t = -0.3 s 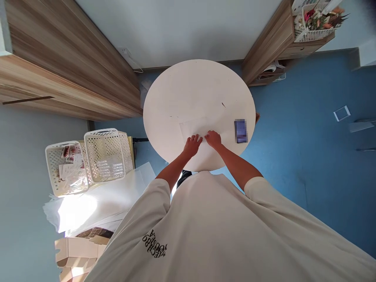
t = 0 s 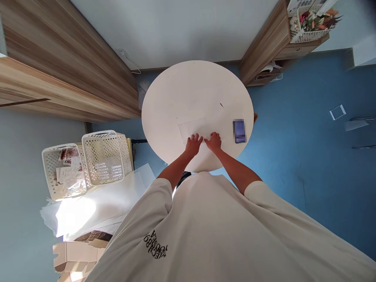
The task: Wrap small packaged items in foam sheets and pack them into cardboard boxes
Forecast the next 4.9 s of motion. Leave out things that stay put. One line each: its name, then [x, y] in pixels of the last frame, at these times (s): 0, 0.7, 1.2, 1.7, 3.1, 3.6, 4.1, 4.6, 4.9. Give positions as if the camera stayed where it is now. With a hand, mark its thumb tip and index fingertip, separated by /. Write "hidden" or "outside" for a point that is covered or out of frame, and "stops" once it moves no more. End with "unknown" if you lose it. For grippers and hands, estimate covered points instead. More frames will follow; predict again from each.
small white foam wrap: [194, 130] [191, 129] [190, 132] [188, 133] [193, 128] [193, 130] [195, 130] [197, 137] [198, 139]
left hand: [198, 149]/[203, 138] [193, 145]/[198, 131] [187, 144]/[184, 136] [188, 145]/[184, 142] [193, 143]/[193, 142] [193, 147]/[197, 143] [190, 152]/[197, 141] [192, 157]/[198, 150] [192, 155]/[198, 149]
right hand: [205, 140]/[210, 136] [202, 142]/[203, 140] [200, 142]/[196, 143] [198, 142]/[196, 141] [198, 142]/[196, 141] [201, 142]/[197, 140] [202, 147]/[196, 139] [204, 153]/[199, 146] [203, 153]/[199, 147]

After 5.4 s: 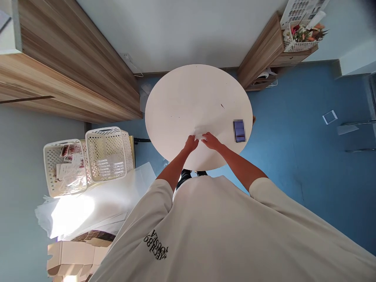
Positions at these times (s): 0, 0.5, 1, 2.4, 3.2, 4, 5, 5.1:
small white foam wrap: [200, 135] [198, 134] [200, 133] [166, 123] stops
clear plastic case: hidden hidden hidden hidden hidden hidden [117, 145] [128, 136]
left hand: [196, 141]/[198, 139] [196, 146]/[196, 136] [198, 151]/[202, 140] [167, 144]/[170, 131] [174, 167]/[173, 155] [123, 160]/[127, 156] [117, 147]/[119, 142] [124, 140]/[126, 134]
right hand: [203, 140]/[201, 137] [202, 136]/[203, 130] [206, 142]/[202, 137] [177, 143]/[176, 134] [195, 160]/[192, 152] [153, 158]/[147, 152] [148, 158]/[144, 152] [150, 155]/[147, 148]

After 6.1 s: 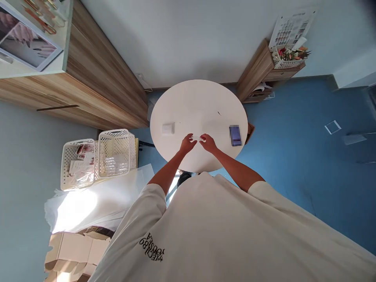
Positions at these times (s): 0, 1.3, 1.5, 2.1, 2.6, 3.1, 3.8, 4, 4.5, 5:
left hand: [197, 141]/[194, 135] [193, 143]/[193, 140] [193, 143]/[193, 140] [193, 144]/[192, 140] [194, 148]/[192, 142] [195, 146]/[195, 140] [159, 148]/[161, 143] [145, 151]/[148, 146] [103, 152]/[107, 145] [89, 155]/[88, 149]
right hand: [201, 141]/[201, 140] [198, 142]/[197, 144] [200, 142]/[200, 146] [200, 141]/[200, 144] [202, 141]/[203, 133] [204, 144]/[203, 138] [180, 139]/[176, 135] [162, 142]/[158, 138] [131, 148]/[127, 146] [113, 150]/[110, 147]

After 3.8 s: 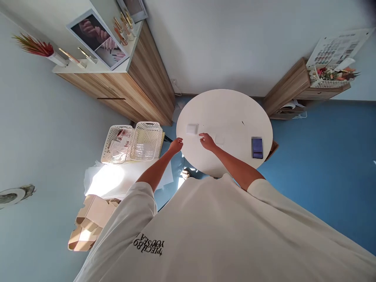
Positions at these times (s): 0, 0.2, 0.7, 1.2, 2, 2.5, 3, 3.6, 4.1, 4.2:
card of red press-on nails: hidden hidden hidden hidden hidden hidden [133, 125] [188, 128] [219, 143] [220, 147]
left hand: [182, 144]/[183, 141] [169, 144]/[172, 141] [137, 138]/[141, 134] [126, 140]/[125, 134] [128, 142]/[127, 136] [119, 136]/[124, 134] [128, 128]/[130, 124] [180, 134]/[187, 130] [207, 147]/[210, 141] [210, 151]/[211, 145]
right hand: [202, 140]/[198, 135] [186, 139]/[183, 135] [159, 140]/[157, 137] [145, 138]/[144, 135] [147, 138]/[144, 136] [145, 139]/[143, 137] [147, 134]/[145, 132] [190, 130]/[193, 127] [224, 146]/[223, 143] [225, 149]/[224, 147]

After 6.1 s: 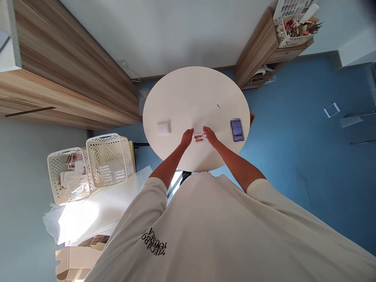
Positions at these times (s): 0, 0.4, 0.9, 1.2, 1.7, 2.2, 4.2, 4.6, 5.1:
long white foam sheet: hidden hidden hidden hidden hidden [111, 204] [108, 213] [115, 209] [135, 195]
left hand: [192, 129]/[194, 132] [193, 139]/[194, 135] [195, 153]/[197, 141] [193, 155]/[196, 142] [188, 154]/[191, 142] [173, 158]/[175, 146] [147, 190]/[153, 180] [148, 188]/[153, 178] [162, 177]/[166, 168]
right hand: [204, 128]/[202, 127] [203, 133]/[202, 133] [203, 150]/[201, 140] [205, 151]/[201, 140] [204, 149]/[201, 138] [191, 151]/[187, 143] [156, 185]/[158, 186] [161, 182]/[159, 177] [184, 168]/[182, 157]

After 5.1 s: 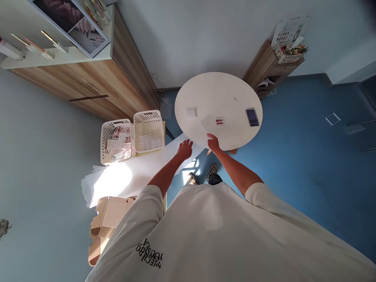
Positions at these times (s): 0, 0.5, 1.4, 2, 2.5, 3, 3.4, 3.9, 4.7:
clear plastic case: [220, 121] [220, 121] [220, 121] [220, 121] [220, 121] [220, 121] [219, 120] [207, 117] [219, 123]
card of red press-on nails: [220, 121] [220, 121] [220, 121] [220, 121] [220, 121] [220, 121] [219, 121] [207, 117] [219, 124]
long white foam sheet: [175, 150] [204, 128] [210, 117] [207, 117] [220, 103] [225, 100] [232, 101] [224, 102] [219, 105]
left hand: [191, 149]/[193, 143] [203, 135]/[205, 130] [208, 128]/[207, 126] [207, 128]/[207, 124] [216, 113]/[221, 104] [211, 124]/[212, 116] [216, 126]/[216, 118] [205, 123]/[203, 116] [218, 130]/[216, 122]
right hand: [209, 141]/[207, 135] [226, 126]/[224, 120] [228, 119]/[225, 117] [226, 124]/[224, 122] [231, 128]/[228, 126] [230, 129]/[227, 125] [233, 131]/[230, 127] [229, 133]/[226, 127] [229, 135]/[225, 134]

